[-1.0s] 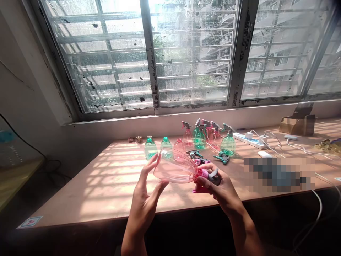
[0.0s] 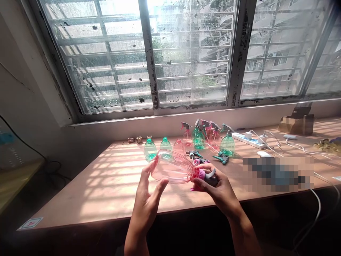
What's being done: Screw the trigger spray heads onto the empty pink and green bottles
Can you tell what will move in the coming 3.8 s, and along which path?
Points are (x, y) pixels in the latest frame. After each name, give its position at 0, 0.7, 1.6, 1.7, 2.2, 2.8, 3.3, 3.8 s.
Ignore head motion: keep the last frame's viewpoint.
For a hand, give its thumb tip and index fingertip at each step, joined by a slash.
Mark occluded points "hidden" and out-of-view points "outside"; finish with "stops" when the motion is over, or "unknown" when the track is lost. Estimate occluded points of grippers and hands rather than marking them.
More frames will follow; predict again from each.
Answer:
pink translucent bottle: (173, 169) (173, 169) (177, 165) (175, 171) (172, 169) (164, 183) (165, 173) (206, 148)
pink and gray trigger spray head: (207, 176) (209, 177) (211, 175) (209, 177) (204, 177) (192, 184) (198, 163) (210, 131)
left hand: (165, 178)/(157, 160) (162, 178)/(157, 162) (167, 180)/(161, 161) (163, 179)/(159, 164) (148, 170)/(157, 162) (146, 171)/(152, 166) (137, 175)/(143, 163) (163, 169)/(163, 160)
right hand: (195, 179)/(197, 171) (197, 177)/(198, 172) (201, 170)/(201, 173) (198, 177)/(200, 175) (196, 176)/(194, 175) (192, 168)/(182, 176) (211, 165)/(192, 165) (212, 132)/(210, 134)

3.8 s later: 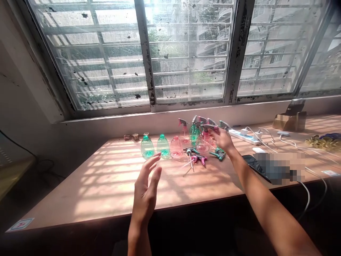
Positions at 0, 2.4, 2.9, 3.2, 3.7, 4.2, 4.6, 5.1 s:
green translucent bottle: (163, 146) (167, 170) (175, 177) (175, 178) (165, 170) (154, 169) (158, 173) (167, 175)
green and gray trigger spray head: (218, 154) (218, 154) (218, 154) (218, 154) (224, 158) (231, 170) (238, 168) (205, 178)
left hand: (159, 167)/(160, 157) (171, 165)/(163, 155) (182, 177)/(171, 162) (184, 188)/(172, 163) (171, 178)/(158, 161) (150, 172)/(138, 158) (152, 175)/(146, 158) (169, 185)/(148, 154)

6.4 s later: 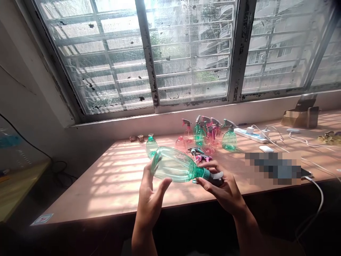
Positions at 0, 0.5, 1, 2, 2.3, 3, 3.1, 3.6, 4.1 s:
left hand: (167, 175)/(157, 155) (168, 176)/(156, 156) (169, 181)/(157, 157) (168, 176)/(153, 155) (167, 184)/(153, 158) (164, 182)/(152, 158) (164, 178)/(151, 157) (169, 185)/(153, 157) (168, 180)/(152, 155)

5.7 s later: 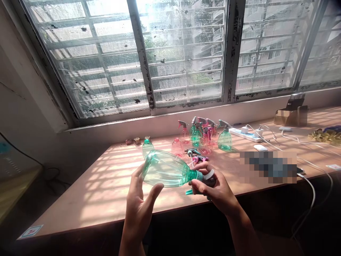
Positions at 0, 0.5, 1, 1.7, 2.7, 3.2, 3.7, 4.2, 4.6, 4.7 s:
left hand: (158, 181)/(148, 161) (161, 183)/(147, 161) (166, 187)/(150, 162) (163, 188)/(146, 164) (163, 186)/(149, 164) (162, 183)/(148, 161) (158, 180)/(147, 159) (157, 181)/(145, 160) (165, 187)/(148, 161) (166, 187)/(148, 159)
right hand: (192, 181)/(193, 174) (193, 181)/(194, 173) (197, 175)/(197, 170) (196, 179)/(196, 172) (196, 177)/(196, 171) (194, 177)/(194, 170) (190, 180)/(191, 173) (188, 183)/(190, 175) (195, 178)/(195, 172) (193, 181)/(194, 173)

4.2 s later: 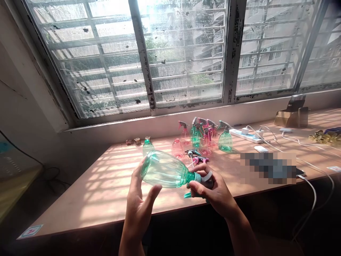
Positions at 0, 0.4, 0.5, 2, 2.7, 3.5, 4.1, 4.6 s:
left hand: (157, 181)/(146, 160) (165, 187)/(149, 161) (166, 187)/(148, 160) (154, 179)/(146, 161) (158, 180)/(149, 161) (159, 184)/(148, 161) (163, 187)/(147, 161) (161, 185)/(148, 162)
right hand: (189, 184)/(191, 176) (195, 179)/(195, 172) (193, 181)/(194, 174) (189, 182)/(192, 175) (191, 179)/(192, 172) stops

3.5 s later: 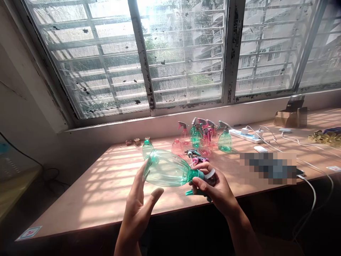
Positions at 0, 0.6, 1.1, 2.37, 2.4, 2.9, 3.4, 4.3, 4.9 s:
right hand: (192, 179)/(194, 172) (191, 181)/(193, 174) (192, 179)/(192, 173) (189, 184)/(191, 176) (187, 185)/(190, 177) (191, 180)/(192, 174) (193, 178)/(193, 172) (192, 180)/(192, 173) (192, 177)/(193, 172)

